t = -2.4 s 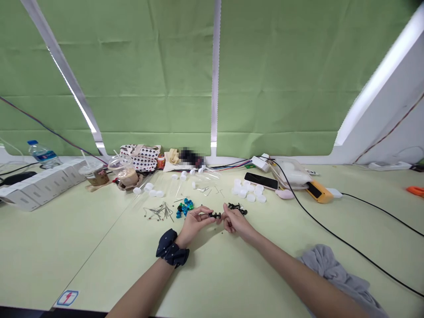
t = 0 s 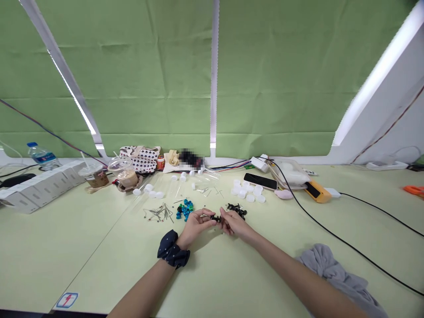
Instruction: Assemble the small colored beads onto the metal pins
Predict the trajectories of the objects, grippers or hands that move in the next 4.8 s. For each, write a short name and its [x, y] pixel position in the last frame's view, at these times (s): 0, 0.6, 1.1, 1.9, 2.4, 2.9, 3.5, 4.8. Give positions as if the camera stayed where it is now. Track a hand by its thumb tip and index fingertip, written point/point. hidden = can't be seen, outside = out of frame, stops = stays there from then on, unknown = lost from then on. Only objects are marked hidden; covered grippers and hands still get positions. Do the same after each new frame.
black bead on a metal pin: [216, 219] [216, 219] [216, 218] [221, 215] [224, 214] [230, 204] [228, 200] [222, 204]
left hand: [215, 223]/[214, 215] [215, 222]/[214, 215] [214, 222]/[214, 215] [218, 224]/[217, 223] [202, 189]/[203, 184] [201, 190]/[200, 187] [209, 213]/[210, 208] [211, 214]/[209, 211]
right hand: [220, 209]/[220, 224] [219, 210]/[219, 221] [219, 209]/[219, 228] [216, 219]/[216, 213] [231, 203]/[227, 209] [242, 197]/[235, 202] [245, 193]/[236, 199] [240, 194]/[237, 197]

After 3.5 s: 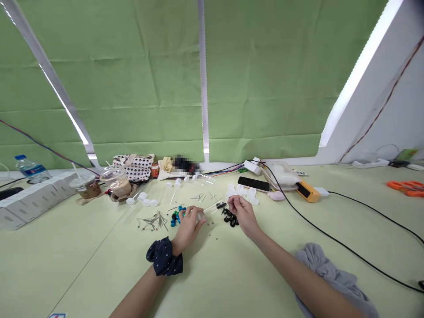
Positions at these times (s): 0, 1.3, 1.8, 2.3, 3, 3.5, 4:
black bead on a metal pin: [221, 205] [215, 209] [215, 208] [212, 212] [215, 224] stops
clear plastic tube: [211, 209] [210, 211] [211, 211] [211, 211] [219, 219] stops
left hand: [203, 218]/[204, 214] [205, 220]/[204, 216] [203, 220]/[203, 213] [204, 220]/[204, 216] [211, 227]/[213, 224] stops
right hand: [236, 197]/[229, 203] [232, 198]/[230, 201] [230, 201]/[231, 204] [231, 200]/[227, 204] [245, 194]/[239, 194] [237, 195]/[236, 186] [231, 203]/[223, 195]

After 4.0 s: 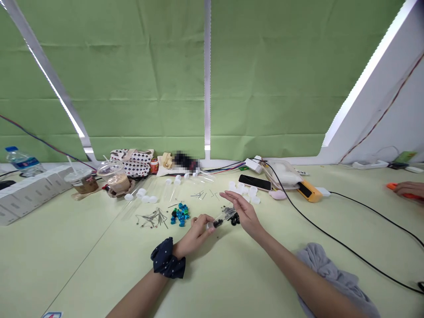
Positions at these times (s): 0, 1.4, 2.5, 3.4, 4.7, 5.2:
black bead on a metal pin: [218, 223] [213, 216] [212, 219] [216, 223] hidden hidden
clear plastic tube: [221, 219] [217, 212] [213, 217] [216, 221] [151, 171] [155, 168]
white tube cap: hidden [235, 202] [231, 208] [233, 211] [150, 163] [155, 162]
left hand: [214, 227]/[216, 223] [208, 220]/[211, 215] [210, 221]/[207, 223] [214, 225]/[211, 227] [165, 174]/[161, 173] [162, 176]/[159, 176]
right hand: [234, 202]/[226, 194] [232, 210]/[227, 199] [223, 211]/[222, 209] [230, 204]/[229, 213] [245, 191]/[242, 193] [247, 192]/[244, 194]

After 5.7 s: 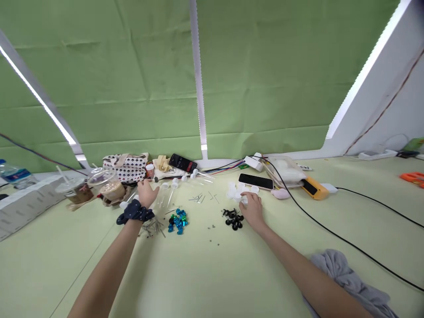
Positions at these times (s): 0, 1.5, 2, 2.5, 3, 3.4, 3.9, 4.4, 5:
thin metal pin: hidden hidden hidden hidden hidden [158, 212] [200, 216] [204, 218] hidden
left hand: [159, 186]/[154, 183] [185, 212]/[188, 209] [196, 222]/[200, 221] [171, 212]/[176, 208] [164, 218]/[165, 218] [160, 209]/[160, 209] [197, 214]/[201, 216] [202, 216]/[206, 218] [204, 221]/[211, 213]
right hand: [243, 203]/[241, 196] [224, 219]/[220, 218] [224, 219]/[220, 220] [223, 220]/[219, 218] [224, 218]/[220, 218] [224, 218]/[221, 218] [221, 221]/[219, 219] [221, 223]/[218, 221] [224, 221]/[221, 215]

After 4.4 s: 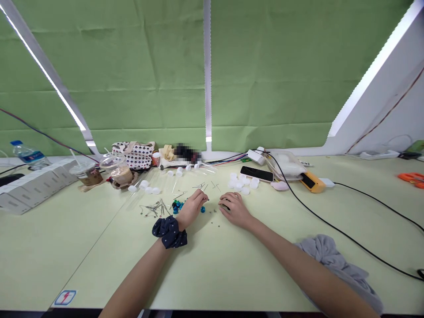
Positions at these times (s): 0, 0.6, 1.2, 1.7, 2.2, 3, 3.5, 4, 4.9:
thin metal pin: [207, 201] hidden hidden hidden hidden [197, 196] stops
left hand: [206, 199]/[209, 202] [207, 204]/[214, 198] [200, 214]/[205, 203] [199, 213]/[207, 208] [201, 212]/[206, 210] [203, 207]/[203, 205] stops
right hand: [222, 208]/[219, 206] [225, 206]/[222, 201] [227, 188]/[223, 187] unknown

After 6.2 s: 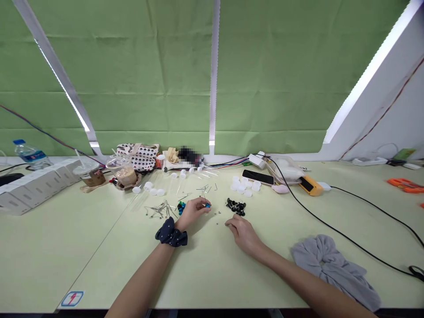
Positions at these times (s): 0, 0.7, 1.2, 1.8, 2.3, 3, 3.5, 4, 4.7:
right hand: [232, 225]/[225, 226] [219, 202]/[213, 204] [217, 204]/[211, 206] [219, 203]/[216, 205] [222, 200]/[219, 205] [220, 200]/[217, 203] stops

